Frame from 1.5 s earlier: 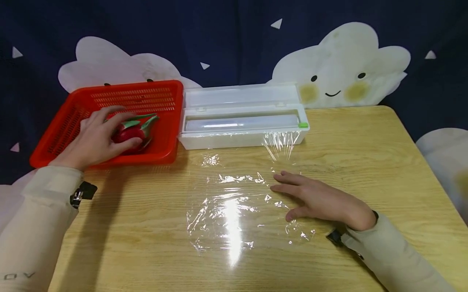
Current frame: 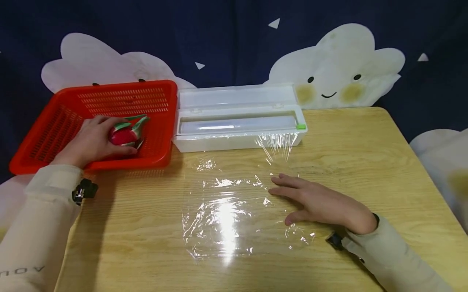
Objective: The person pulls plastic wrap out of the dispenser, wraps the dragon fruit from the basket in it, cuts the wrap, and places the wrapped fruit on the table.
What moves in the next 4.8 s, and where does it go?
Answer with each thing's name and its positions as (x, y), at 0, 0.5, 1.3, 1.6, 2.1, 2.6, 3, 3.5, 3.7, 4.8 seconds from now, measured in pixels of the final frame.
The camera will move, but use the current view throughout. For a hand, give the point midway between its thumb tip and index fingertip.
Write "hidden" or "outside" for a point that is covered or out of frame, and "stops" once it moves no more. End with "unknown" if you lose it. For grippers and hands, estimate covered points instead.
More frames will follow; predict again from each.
red and green dragon fruit: (122, 135) (122, 136) (121, 135) (121, 135) (122, 134) (120, 133) (111, 123) (95, 121) (91, 120) (88, 121)
left hand: (134, 135) (134, 136) (132, 135) (135, 134) (134, 133) (132, 132) (125, 121) (112, 116) (108, 116) (106, 119)

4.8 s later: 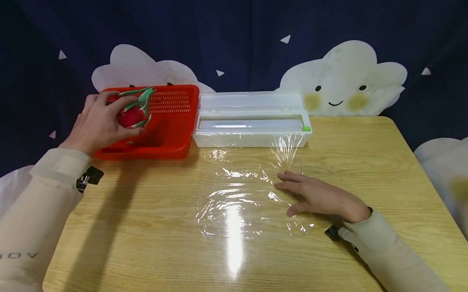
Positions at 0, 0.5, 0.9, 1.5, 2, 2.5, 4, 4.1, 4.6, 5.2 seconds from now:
red and green dragon fruit: (130, 114) (134, 115) (138, 116) (142, 118) (149, 122) (154, 123) (183, 139) (185, 140) (199, 145) (213, 151)
left hand: (142, 113) (146, 116) (152, 118) (156, 122) (163, 126) (169, 128) (198, 146) (200, 148) (213, 154) (228, 161)

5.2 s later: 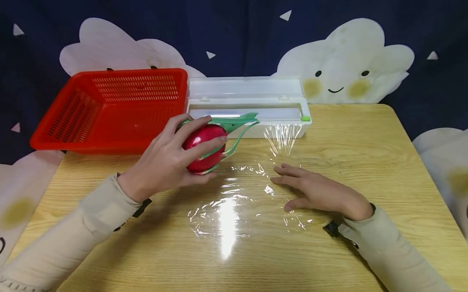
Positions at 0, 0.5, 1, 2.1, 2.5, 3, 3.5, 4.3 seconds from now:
red and green dragon fruit: (205, 147) (218, 157) (225, 166) (238, 176) (242, 177) (246, 179) (246, 179) (243, 175)
left hand: (221, 158) (233, 170) (240, 179) (249, 190) (254, 191) (256, 193) (256, 193) (253, 184)

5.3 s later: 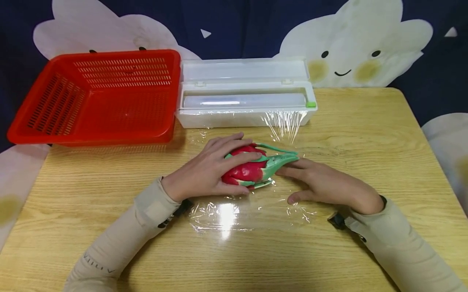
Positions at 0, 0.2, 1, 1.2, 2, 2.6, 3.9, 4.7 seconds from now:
right hand: (282, 186) (282, 186) (284, 188) (289, 187) (286, 200) stops

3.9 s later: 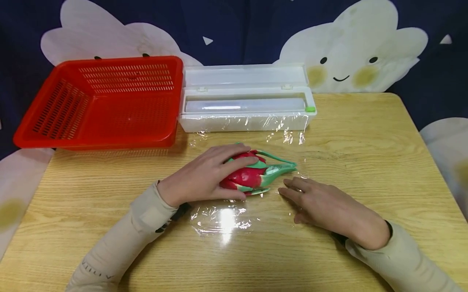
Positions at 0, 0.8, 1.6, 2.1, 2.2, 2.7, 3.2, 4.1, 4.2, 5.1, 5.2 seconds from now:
left hand: (254, 180) (253, 179) (253, 180) (251, 179) (250, 178) (238, 182) (227, 183) (218, 192) (217, 193) (214, 205) (213, 210)

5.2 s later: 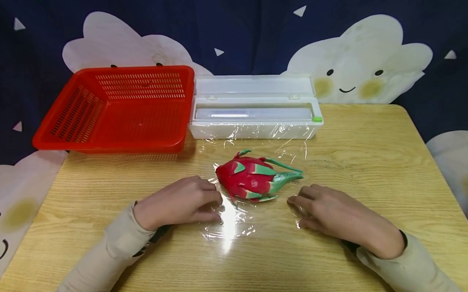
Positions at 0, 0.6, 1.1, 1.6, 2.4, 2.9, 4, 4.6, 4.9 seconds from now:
left hand: (220, 214) (210, 239) (206, 243) (206, 240) (212, 234) (208, 226) (209, 218) (212, 213) (211, 211)
right hand: (295, 212) (301, 231) (309, 240) (313, 235) (312, 233) (313, 232) (317, 226) (322, 215) (319, 213)

